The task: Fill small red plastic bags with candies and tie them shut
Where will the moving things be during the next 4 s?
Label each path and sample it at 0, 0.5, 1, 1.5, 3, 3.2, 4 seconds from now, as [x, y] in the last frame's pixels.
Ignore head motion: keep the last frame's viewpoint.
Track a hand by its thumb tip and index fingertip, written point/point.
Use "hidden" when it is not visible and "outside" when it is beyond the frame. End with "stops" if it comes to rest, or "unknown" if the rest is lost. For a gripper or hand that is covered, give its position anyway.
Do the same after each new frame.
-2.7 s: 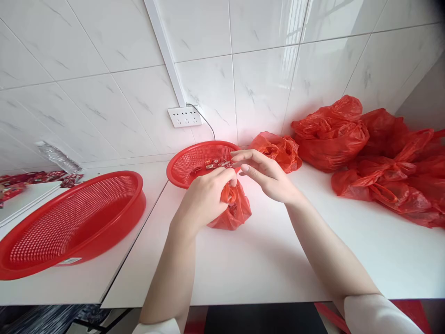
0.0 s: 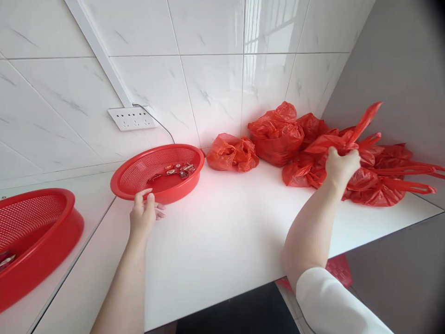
filled small red plastic bag: [330, 146] [339, 159] stops
empty small red plastic bag: hidden hidden [247, 154] [193, 218] [209, 225] [211, 227] [201, 228]
left hand: [155, 194]/[154, 189] [165, 195]/[159, 192] [168, 197]/[162, 188] [193, 215]/[193, 205] [184, 232]/[181, 227] [189, 232]/[191, 221] [156, 193]/[173, 202]
right hand: [305, 151]/[303, 151] [245, 157]/[244, 152] [257, 133]/[254, 124] [207, 205]/[203, 185] unknown

